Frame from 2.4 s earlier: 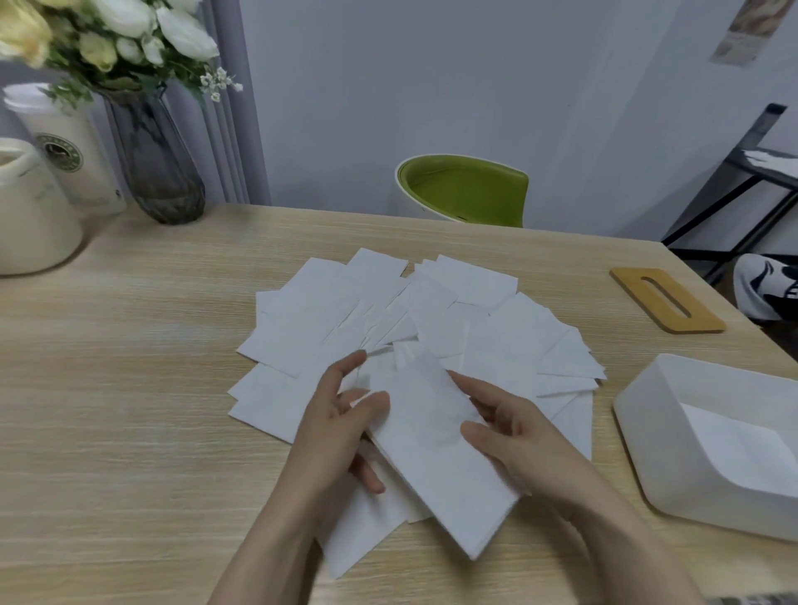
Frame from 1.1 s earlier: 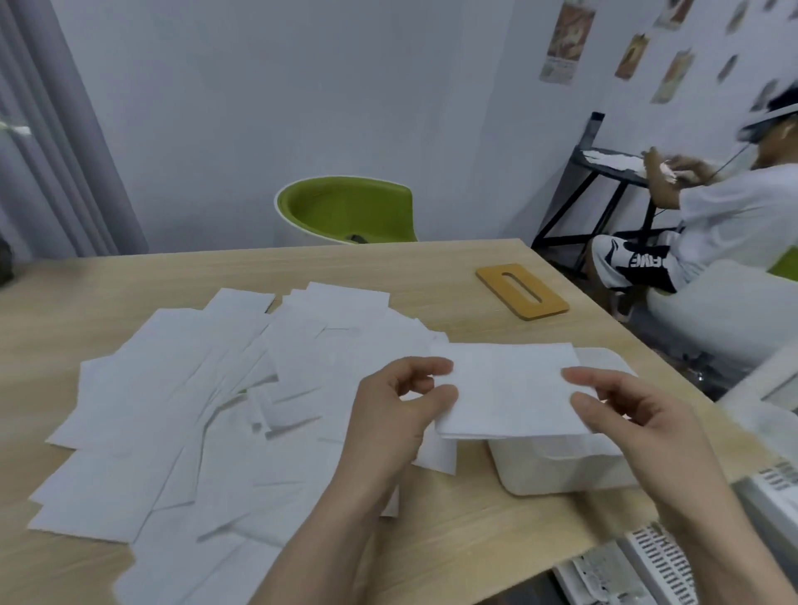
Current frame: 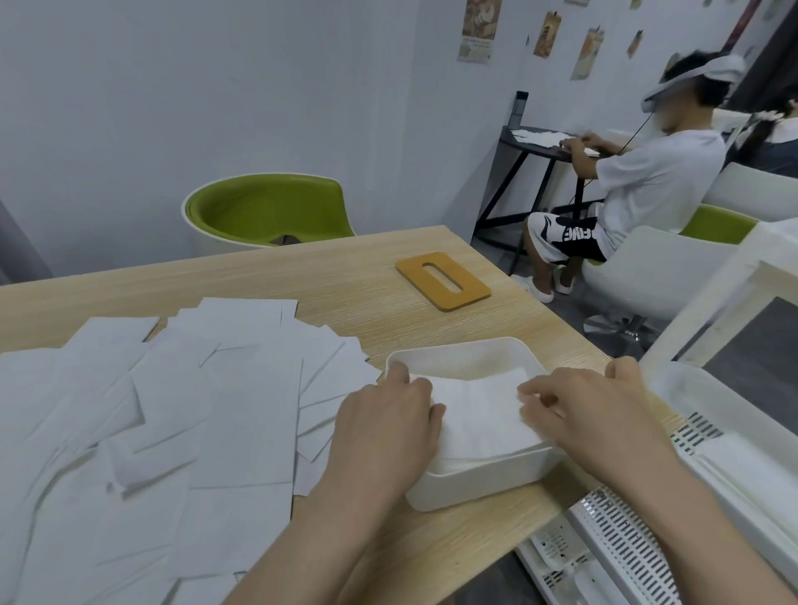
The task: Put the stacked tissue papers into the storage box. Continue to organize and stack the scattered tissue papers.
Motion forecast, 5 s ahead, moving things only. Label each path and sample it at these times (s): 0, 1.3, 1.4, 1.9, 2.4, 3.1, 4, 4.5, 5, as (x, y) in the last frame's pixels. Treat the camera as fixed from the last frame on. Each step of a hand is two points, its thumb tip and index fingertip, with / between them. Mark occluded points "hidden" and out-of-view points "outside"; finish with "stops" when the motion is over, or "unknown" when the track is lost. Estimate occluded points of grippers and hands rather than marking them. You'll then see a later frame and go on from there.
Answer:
stack of white tissues: (480, 415) (460, 429) stops
stack of white tissues: (249, 418) (249, 418) (249, 418) (249, 418) (243, 428) (241, 432) (155, 514) (164, 515) (163, 513)
white folded tissue: (231, 526) (231, 526) (231, 526) (231, 526) (231, 526) (231, 526) (231, 526) (241, 494) (263, 460)
left hand: (441, 389)/(427, 391) (422, 394)/(424, 362) (380, 394)/(387, 362) (183, 497)/(198, 462) (188, 506)/(194, 469) (184, 504)/(193, 474) (126, 509)/(142, 488) (130, 512)/(141, 483) (119, 516)/(136, 484)
right hand: (526, 385)/(517, 386) (498, 406)/(483, 411) (476, 416)/(455, 408) (273, 452)/(281, 415) (277, 427)/(283, 422) (275, 410)/(269, 426) (260, 472)/(266, 452) (265, 477)/(279, 472) (322, 441)/(309, 448)

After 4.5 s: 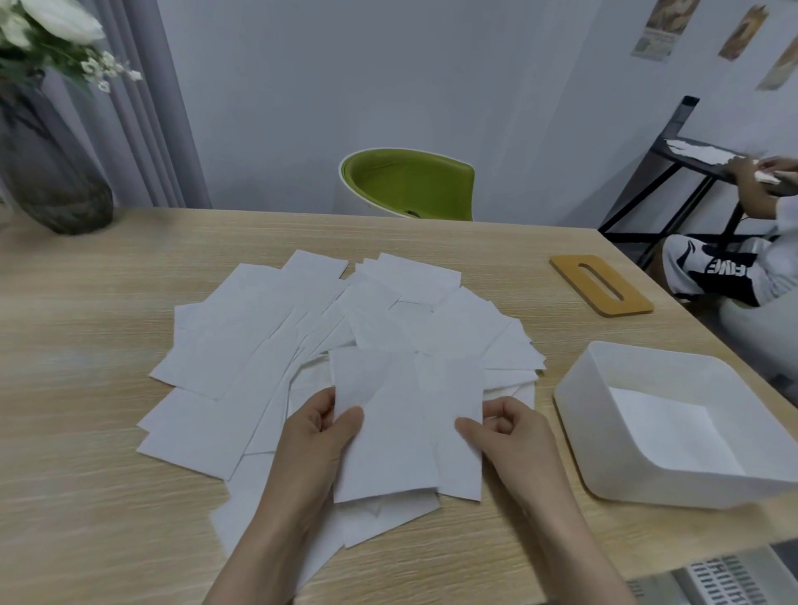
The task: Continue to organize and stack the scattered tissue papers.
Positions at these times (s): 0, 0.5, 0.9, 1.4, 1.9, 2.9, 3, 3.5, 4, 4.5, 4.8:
white folded tissue: (451, 427) (474, 404) (474, 383) (389, 424) (381, 426) hidden hidden hidden hidden hidden hidden
white folded tissue: hidden hidden hidden (457, 330) (457, 330) (457, 330) (457, 330) (457, 329) (455, 363) (457, 387) (456, 388)
left hand: (357, 413)/(367, 393) (347, 414)/(363, 392) (344, 402)/(371, 393) (342, 399)/(372, 391) (352, 396)/(372, 394) (348, 402)/(364, 394) stops
right hand: (458, 420)/(468, 420) (510, 404)/(505, 406) (500, 393)/(495, 395) (429, 412)/(425, 411) (419, 416)/(419, 417) (452, 387)/(454, 379) (459, 378)/(464, 358) (460, 359)/(455, 361) (470, 417)/(458, 416) (471, 427)/(467, 426) (447, 418)/(477, 365)

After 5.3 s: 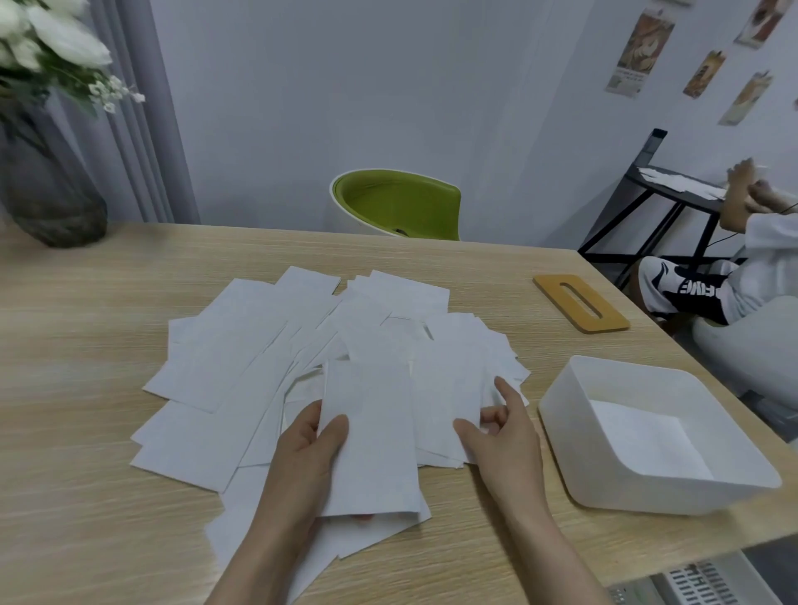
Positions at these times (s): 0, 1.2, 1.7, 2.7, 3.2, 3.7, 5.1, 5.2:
white folded tissue: (448, 405) (440, 391) (382, 432) (366, 433) hidden hidden hidden hidden
white folded tissue: hidden hidden (471, 395) (471, 395) (471, 395) (463, 407) (445, 410) (439, 397)
left hand: (345, 418)/(359, 409) (338, 417)/(356, 405) (331, 410)/(354, 401) stops
right hand: (456, 420)/(493, 374) (474, 381)/(461, 381) (413, 429)/(412, 430) (400, 419)/(399, 424) (429, 417)/(429, 417) (464, 424)/(517, 385) (455, 370)/(446, 375) (462, 363)/(453, 366)

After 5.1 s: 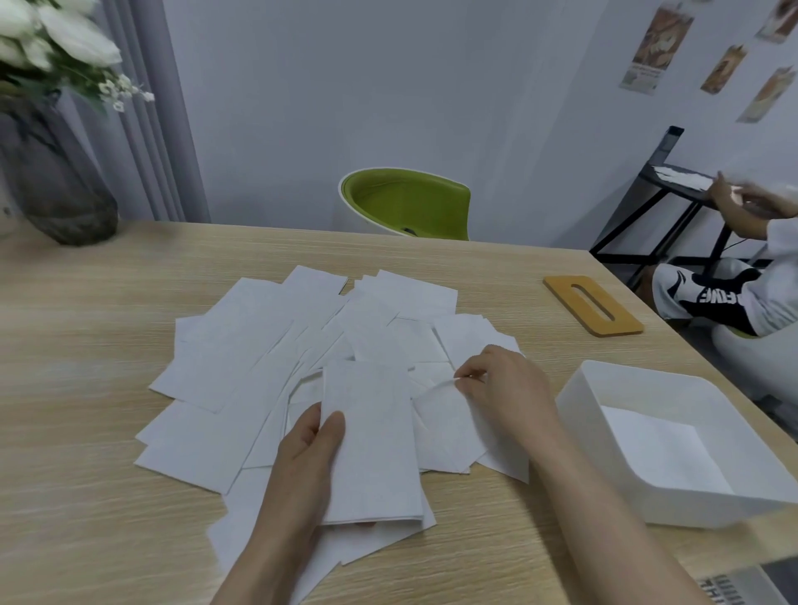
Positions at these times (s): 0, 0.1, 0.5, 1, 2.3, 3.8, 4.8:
stack of white tissues: (370, 442) (370, 441) (369, 440) (370, 439) (365, 437) (406, 421) (416, 440)
white folded tissue: (451, 414) (445, 401) (464, 403) (466, 384) (369, 429) hidden hidden
left hand: (339, 412)/(361, 407) (339, 411)/(361, 406) (338, 412)/(360, 406) (341, 419)/(349, 402) (339, 412)/(355, 398) (364, 415)/(340, 376) (363, 430)/(363, 422)
right hand: (463, 373)/(453, 378) (469, 366)/(460, 369) (480, 376)/(484, 382) (485, 380)/(486, 385) (396, 422)/(393, 428) (457, 429)/(475, 364) (465, 444)/(469, 436)

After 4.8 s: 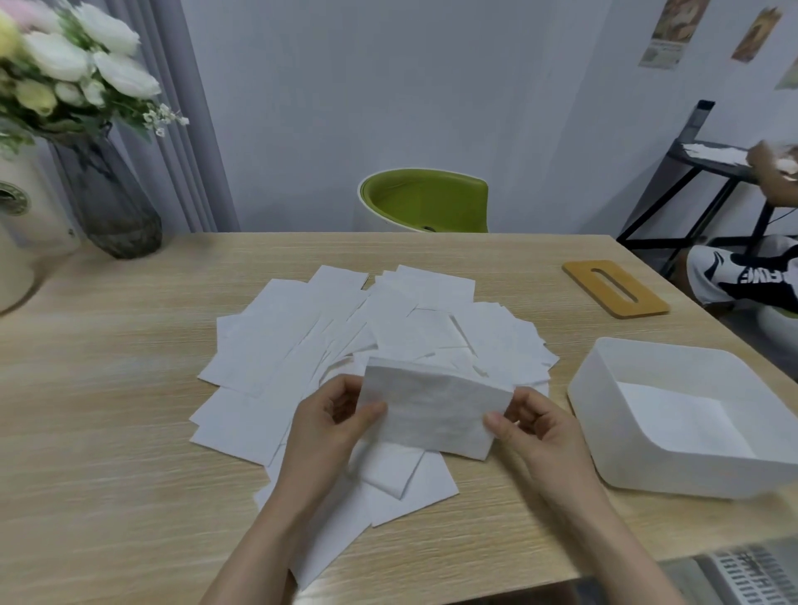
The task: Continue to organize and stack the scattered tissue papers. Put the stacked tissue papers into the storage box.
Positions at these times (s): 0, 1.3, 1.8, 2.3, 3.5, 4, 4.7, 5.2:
stack of white tissues: (433, 408) (438, 403) (470, 375) (622, 368) (662, 428) (681, 419) stops
white folded tissue: hidden hidden hidden (387, 375) (387, 375) (387, 375) (387, 375) (379, 389)
left hand: (387, 407)/(386, 399) (389, 378)/(384, 396) (409, 356)/(417, 341) (587, 343)/(604, 334) (653, 387)/(644, 375) (478, 382)/(488, 373) (340, 411)/(349, 395) (323, 389)/(352, 400)
right hand: (483, 419)/(486, 410) (486, 419)/(471, 394) (537, 381)/(540, 360) (737, 372)/(731, 359) (739, 421)/(734, 413) (569, 405)/(565, 389) (378, 370)/(383, 336) (376, 386)/(376, 389)

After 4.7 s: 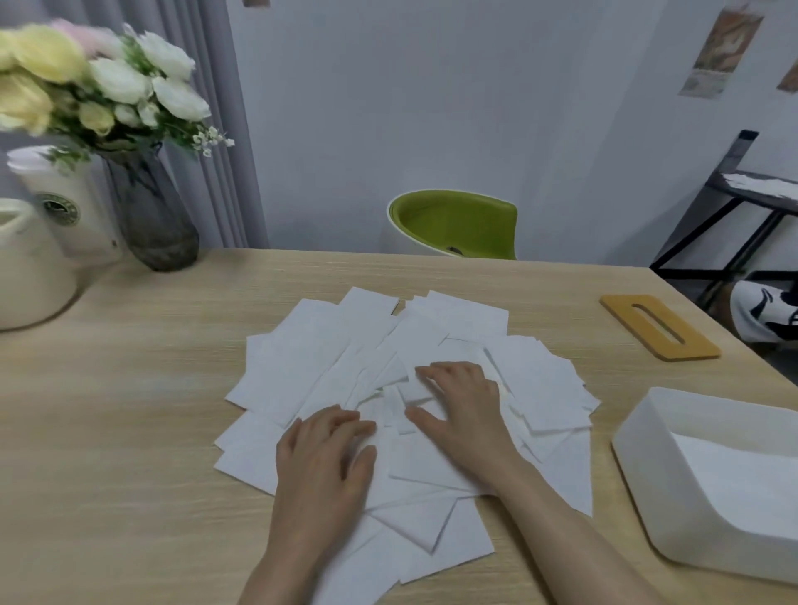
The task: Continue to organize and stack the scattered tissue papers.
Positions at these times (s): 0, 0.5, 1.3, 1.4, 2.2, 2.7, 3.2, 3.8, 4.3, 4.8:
white folded tissue: (414, 405) (408, 425) (375, 423) (370, 435) (348, 445) (348, 445) (352, 448) (354, 447) (344, 450) (365, 452)
white folded tissue: hidden hidden hidden hidden (423, 401) (422, 445) (430, 443) (434, 445) (392, 436) (358, 449)
left hand: (370, 448)/(378, 429) (356, 426)/(382, 436) (349, 436)/(359, 433) (341, 440)/(353, 433) (315, 431)/(321, 417) (308, 431)/(324, 415) (313, 434)/(327, 414) (316, 436)/(327, 419) (311, 432)/(332, 416) (310, 432)/(331, 418)
right hand: (409, 404)/(415, 367) (409, 425)/(408, 428) (407, 447)/(416, 420) (397, 449)/(393, 437) (420, 432)/(416, 428) (434, 464)/(437, 469) (436, 454)/(461, 414) (451, 437)/(455, 444) (417, 429)/(413, 435) (383, 436)/(379, 442)

